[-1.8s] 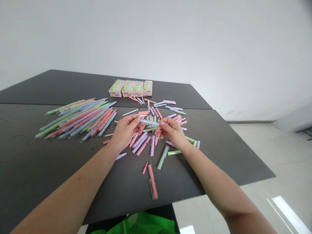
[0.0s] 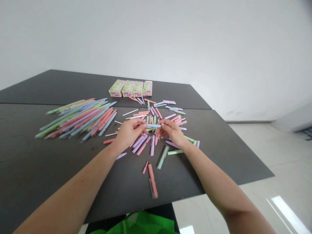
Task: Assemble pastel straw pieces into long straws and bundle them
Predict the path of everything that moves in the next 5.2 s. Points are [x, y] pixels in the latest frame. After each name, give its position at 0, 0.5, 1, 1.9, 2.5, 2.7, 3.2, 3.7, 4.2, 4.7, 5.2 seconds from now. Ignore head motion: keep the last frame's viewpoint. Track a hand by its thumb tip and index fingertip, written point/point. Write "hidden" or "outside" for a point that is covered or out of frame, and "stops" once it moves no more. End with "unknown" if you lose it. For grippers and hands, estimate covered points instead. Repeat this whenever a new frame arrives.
light blue pen barrel: [154, 126] [154, 125] [155, 126] [147, 115] [147, 117] [146, 117] [151, 120] [154, 124] [155, 125] stops
thin white pen refill: hidden hidden hidden hidden [163, 126] [164, 124] [168, 118] [172, 115] [173, 114] [173, 114] [170, 117]
left hand: [148, 126]/[147, 125] [149, 126]/[148, 125] [149, 130]/[152, 130] [148, 123]/[150, 124] [148, 122]/[151, 123] [147, 122]/[150, 123] [151, 127]/[150, 130] [152, 131]/[152, 135] stops
right hand: [159, 124]/[158, 127] [161, 123]/[158, 125] [161, 122]/[159, 125] [159, 130]/[158, 131] [167, 131]/[165, 129] [167, 129]/[166, 128] [171, 114]/[168, 117] [176, 112]/[174, 113] [177, 112]/[176, 112] [176, 113]/[174, 113] [162, 122]/[160, 122]

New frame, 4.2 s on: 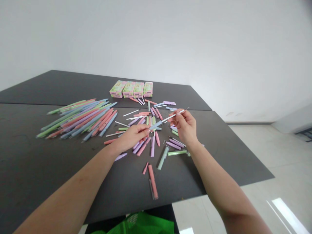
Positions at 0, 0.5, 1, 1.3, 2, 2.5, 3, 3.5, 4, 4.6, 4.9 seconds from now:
thin white pen refill: [174, 115] [174, 115] [170, 118] [166, 120] [160, 120] [159, 120] [158, 122] stops
right hand: [178, 113]/[176, 113] [177, 114]/[175, 114] [163, 123]/[160, 123] [169, 118]/[168, 118] [164, 122]/[163, 122] [166, 143]/[162, 143] [166, 129]/[165, 129] [169, 120]/[168, 119] stops

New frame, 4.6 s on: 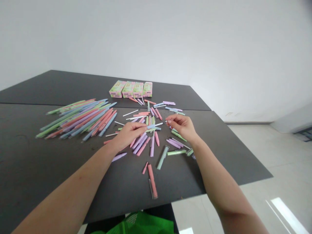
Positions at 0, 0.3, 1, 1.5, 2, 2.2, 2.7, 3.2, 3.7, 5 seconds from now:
thin white pen refill: [159, 124] [159, 123] [159, 124] [160, 124] [160, 126] [159, 123] [155, 118] [155, 118] [157, 122] [158, 122]
light blue tapered pen section: [157, 129] [157, 129] [157, 129] [157, 129] [157, 129] [157, 129] [155, 127] [177, 115] [176, 117] [179, 115]
left hand: [147, 130]/[148, 133] [147, 129]/[149, 132] [147, 130]/[149, 131] [147, 129]/[150, 130] [148, 132]/[152, 130] [148, 131]/[151, 130] [146, 125]/[147, 125] [145, 126]/[147, 124] [148, 128]/[149, 127] [147, 129]/[150, 128]
right hand: [168, 122]/[166, 121] [169, 121]/[167, 120] [169, 121]/[167, 120] [168, 123]/[166, 121] [164, 124]/[165, 123] [165, 123]/[165, 120] [158, 129]/[154, 129] [172, 118]/[173, 118] [173, 119]/[173, 117] [176, 118]/[175, 116]

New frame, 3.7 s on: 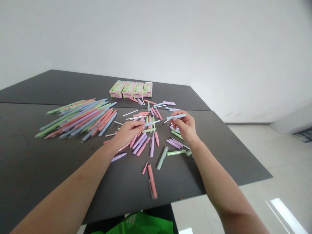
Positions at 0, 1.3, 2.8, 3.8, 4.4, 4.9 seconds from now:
light blue pen barrel: [148, 124] [149, 124] [147, 129] [147, 130] stops
light blue tapered pen section: [176, 117] [179, 115] [164, 127] stops
left hand: [148, 127]/[149, 127] [147, 129]/[150, 128] [148, 131]/[153, 126] [148, 131]/[154, 128] [149, 133]/[154, 129] [150, 134]/[154, 131]
right hand: [173, 119]/[172, 117] [176, 118]/[175, 116] [161, 129]/[161, 126] [158, 130]/[157, 130] stops

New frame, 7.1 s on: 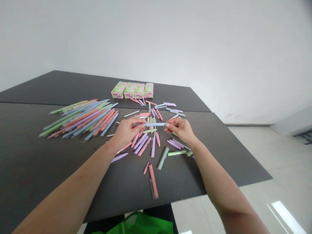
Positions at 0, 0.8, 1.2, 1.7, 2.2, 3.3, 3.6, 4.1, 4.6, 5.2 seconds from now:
light blue pen barrel: [146, 125] [146, 128] [145, 128] [151, 130] stops
light blue tapered pen section: [161, 124] [160, 127] [159, 128] [158, 129] [158, 130] [161, 129] [161, 129] [162, 130] [161, 130] [157, 131]
left hand: [145, 126]/[147, 124] [149, 130]/[152, 127] [149, 130]/[152, 129] [151, 133]/[155, 128] [149, 133]/[154, 131] stops
right hand: [166, 125]/[166, 128] [164, 124]/[165, 130] [163, 128]/[162, 127] [161, 127]/[161, 129] [161, 131]/[160, 131] [159, 132]/[159, 130] [159, 132]/[159, 130] [159, 132]/[159, 130] [159, 132]/[159, 131] [159, 129]/[163, 138]

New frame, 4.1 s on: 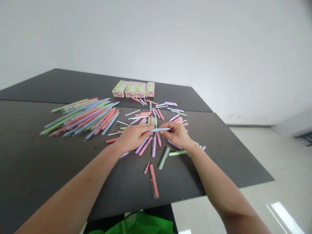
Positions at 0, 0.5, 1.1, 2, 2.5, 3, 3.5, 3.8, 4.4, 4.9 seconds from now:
light blue tapered pen section: [163, 129] [163, 130] [158, 131] [159, 129] [160, 129] [159, 129] [161, 128] [162, 128] [166, 124] [177, 119]
right hand: [160, 132]/[160, 130] [160, 132]/[160, 131] [160, 129]/[164, 138] [163, 125]/[164, 135] [161, 130]/[161, 132] [160, 127]/[164, 137] [161, 131]/[158, 127] [161, 130]/[160, 127] [168, 124]/[166, 122] [179, 114]/[178, 118]

